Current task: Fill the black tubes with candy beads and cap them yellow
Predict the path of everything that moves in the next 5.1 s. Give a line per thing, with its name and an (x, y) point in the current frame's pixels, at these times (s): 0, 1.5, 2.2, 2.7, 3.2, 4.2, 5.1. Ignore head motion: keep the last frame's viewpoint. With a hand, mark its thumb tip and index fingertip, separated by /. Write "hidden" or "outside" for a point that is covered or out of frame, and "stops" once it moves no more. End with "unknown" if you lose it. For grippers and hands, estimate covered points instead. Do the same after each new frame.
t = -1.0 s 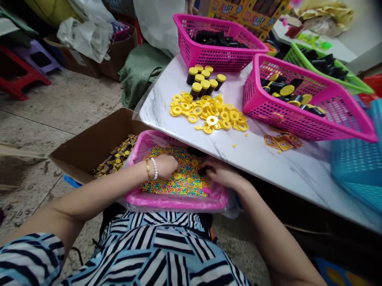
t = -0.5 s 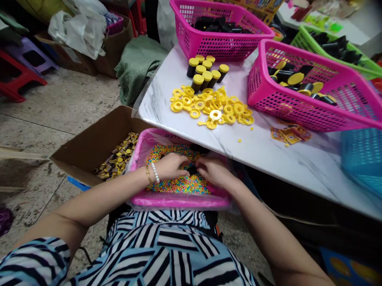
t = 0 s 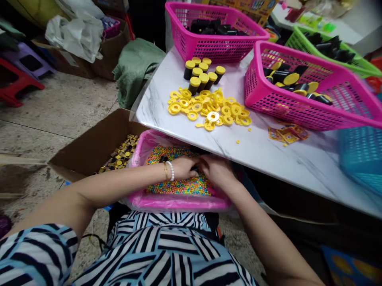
black tube: (196, 169) (176, 174) (207, 142) (210, 141) stops
yellow ring cap: hidden (200, 164) (217, 178) (217, 138) stops
left hand: (195, 173)/(196, 164) (175, 177)/(182, 169) (208, 150)/(211, 137) (210, 148)/(217, 132) (216, 134)/(224, 138) (216, 149)/(225, 142) (219, 151)/(223, 138)
right hand: (203, 162)/(200, 159) (199, 164)/(196, 164) (215, 181)/(202, 165) (213, 145)/(213, 133) (214, 145)/(215, 139) (214, 146)/(210, 133) (217, 144)/(217, 135)

